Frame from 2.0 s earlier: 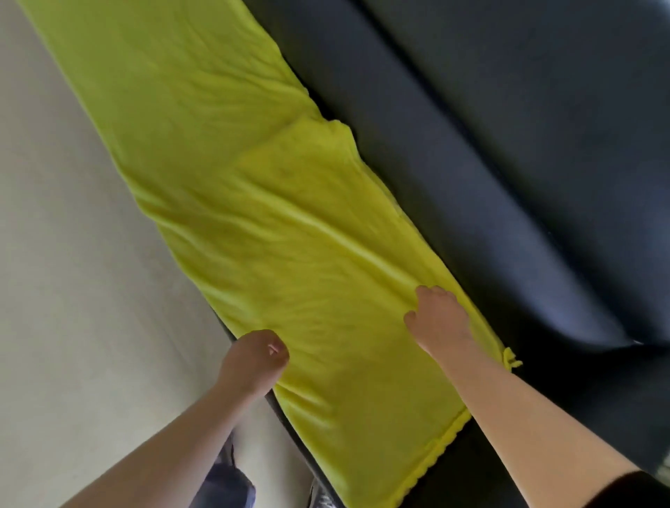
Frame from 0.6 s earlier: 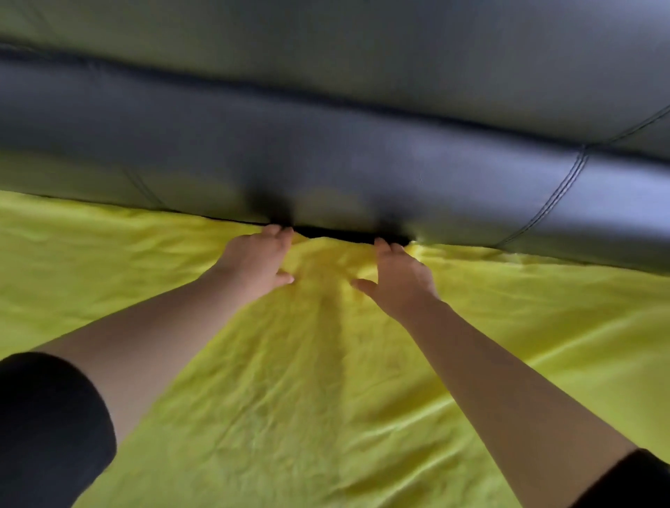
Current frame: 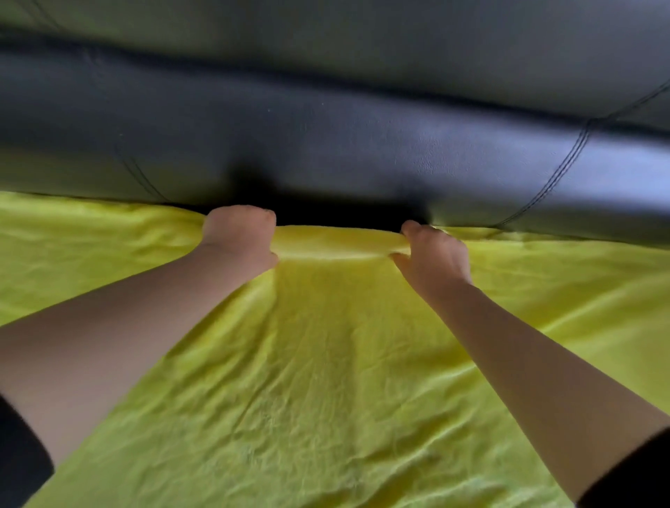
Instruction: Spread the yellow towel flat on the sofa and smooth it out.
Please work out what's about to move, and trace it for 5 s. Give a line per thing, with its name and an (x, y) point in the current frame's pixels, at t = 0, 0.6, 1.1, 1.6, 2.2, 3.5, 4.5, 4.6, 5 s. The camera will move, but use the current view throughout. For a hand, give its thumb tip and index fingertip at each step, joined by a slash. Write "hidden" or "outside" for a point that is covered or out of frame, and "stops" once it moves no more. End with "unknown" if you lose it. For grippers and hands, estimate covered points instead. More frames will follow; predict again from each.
yellow towel: (335, 367) (346, 366) (346, 366) (357, 367) (357, 368) (357, 368) (421, 350) (420, 352) (397, 356)
left hand: (274, 245)/(264, 231) (330, 349)/(327, 308) (350, 385)/(348, 312) (353, 405)/(344, 306) (350, 416)/(336, 307) (498, 358)/(493, 315) (551, 357)/(548, 333) (569, 354)/(551, 335) (514, 323)/(496, 302)
right hand: (396, 249)/(408, 234) (346, 338)/(365, 297) (413, 359)/(431, 334) (438, 360)/(445, 354) (370, 393)/(381, 349) outside outside outside outside

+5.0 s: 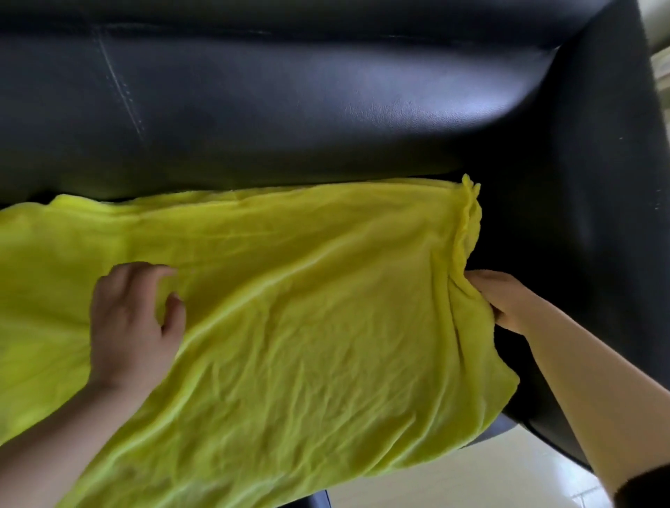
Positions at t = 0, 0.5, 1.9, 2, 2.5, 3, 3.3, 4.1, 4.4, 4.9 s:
yellow towel: (73, 361) outside outside outside outside outside outside outside outside outside
left hand: (172, 293)/(166, 272) (41, 334)/(27, 295) (38, 323)/(5, 287) (39, 325)/outside (43, 322)/outside (49, 320)/outside (50, 325)/(3, 300) (197, 318)/(151, 278) (195, 317)/(142, 279) (30, 362)/outside
right hand: (449, 274)/(447, 277) (453, 282)/(453, 279) (459, 274)/(464, 282) (460, 275)/(466, 285) (480, 279)/(487, 289) (507, 290)/(499, 294) (489, 283)/(487, 291) (505, 288)/(505, 299) (508, 285)/(512, 288) (212, 339)/(212, 301)

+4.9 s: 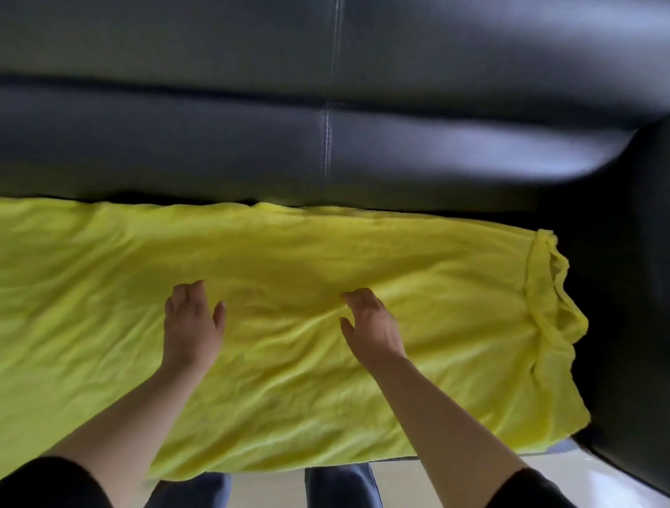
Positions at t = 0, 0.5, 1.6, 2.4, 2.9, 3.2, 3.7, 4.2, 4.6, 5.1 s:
yellow towel: (178, 335) (178, 335) (184, 328) (180, 340) (184, 340) (179, 336) (197, 331) (201, 336) (225, 338) (264, 330)
left hand: (218, 310)/(201, 293) (189, 319)/(188, 296) (199, 298)/(179, 250) (204, 323)/(180, 251) (207, 331)/(179, 252) (268, 320)/(252, 274) (313, 357)/(286, 267) (334, 344)/(308, 283) (392, 363)/(367, 275) (441, 364)/(412, 284)
right hand: (344, 315)/(343, 289) (311, 300)/(315, 293) (272, 241)/(278, 220) (312, 242)/(319, 236) (360, 244)/(357, 245) (365, 253)/(357, 241) (397, 252)/(398, 248) (426, 246)/(428, 242) (440, 250)/(448, 250) (486, 254)/(482, 242)

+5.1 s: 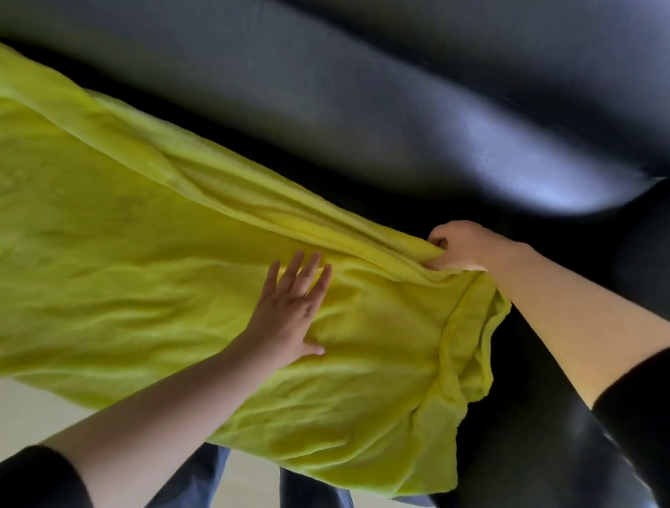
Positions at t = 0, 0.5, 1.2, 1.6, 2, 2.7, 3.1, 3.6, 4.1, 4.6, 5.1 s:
yellow towel: (68, 246) (101, 256) (151, 272) (169, 273) (181, 278) (222, 260) (272, 265) (329, 336) (338, 315) stops
left hand: (314, 368)/(321, 269) (335, 360)/(339, 254) (374, 349)/(385, 271) (368, 374)/(381, 272) (379, 362)/(384, 273) (382, 384)/(414, 295) (431, 354)/(460, 322) (474, 296)/(501, 266) (455, 273)/(462, 247) (440, 265)/(433, 251) (430, 248)/(429, 233)
right hand: (421, 268)/(427, 253) (446, 249)/(455, 264) (467, 372)/(467, 384) (497, 391)/(504, 362) (447, 419)/(454, 426) outside outside/(424, 494) (457, 397)/(475, 379) (472, 306)/(520, 291) (512, 306)/(517, 279) (494, 307)/(503, 287)

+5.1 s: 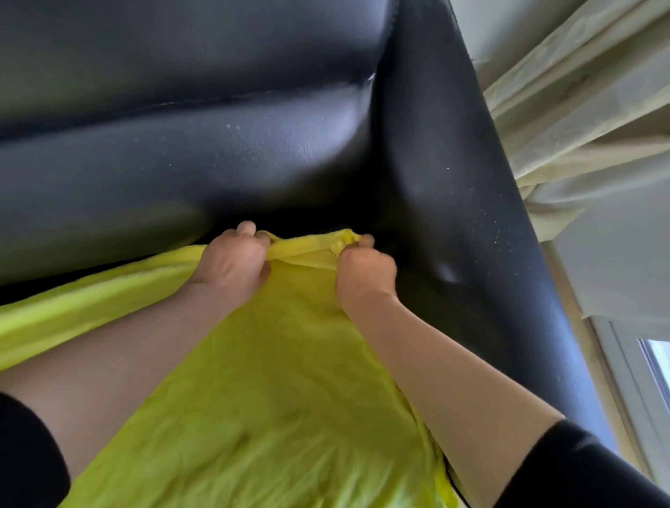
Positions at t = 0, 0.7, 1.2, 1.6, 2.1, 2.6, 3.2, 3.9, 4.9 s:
yellow towel: (209, 393) (199, 395) (205, 393) (186, 395) (170, 401) (163, 428) outside outside outside
left hand: (264, 260)/(256, 248) (268, 248)/(254, 249) (244, 277)/(250, 269) (234, 271)/(222, 249) (220, 270)/(220, 258) (253, 295)/(248, 262) outside outside outside
right hand: (356, 270)/(357, 244) (328, 280)/(345, 235) (333, 253)/(337, 228) (348, 241)/(338, 219) (365, 244)/(361, 234) (339, 237)/(356, 232) (69, 338)/(67, 323) (58, 301)/(41, 293) outside

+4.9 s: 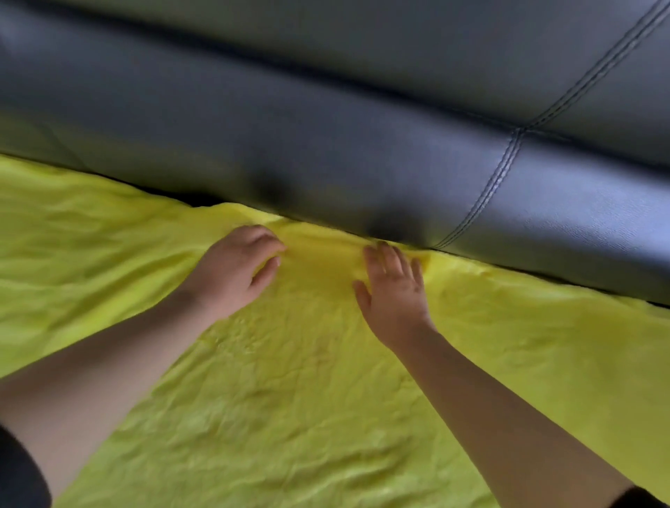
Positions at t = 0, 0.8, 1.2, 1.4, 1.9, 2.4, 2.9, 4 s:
yellow towel: (251, 372) (208, 358) (177, 377) (176, 378) (168, 380) (172, 374) (160, 356) (234, 366)
left hand: (278, 258)/(278, 249) (90, 244)/(87, 227) (73, 232)/(56, 220) (71, 250)/(49, 221) (82, 244)/(78, 228) (76, 230)/(71, 210) (73, 180)/(65, 169) (176, 285)/(198, 234)
right hand: (360, 282)/(370, 249) (200, 223)/(193, 203) (206, 300)/(193, 254) (207, 310)/(208, 259) (196, 258)/(198, 241) (195, 243)/(200, 225) (193, 211)/(199, 200) (293, 270)/(303, 242)

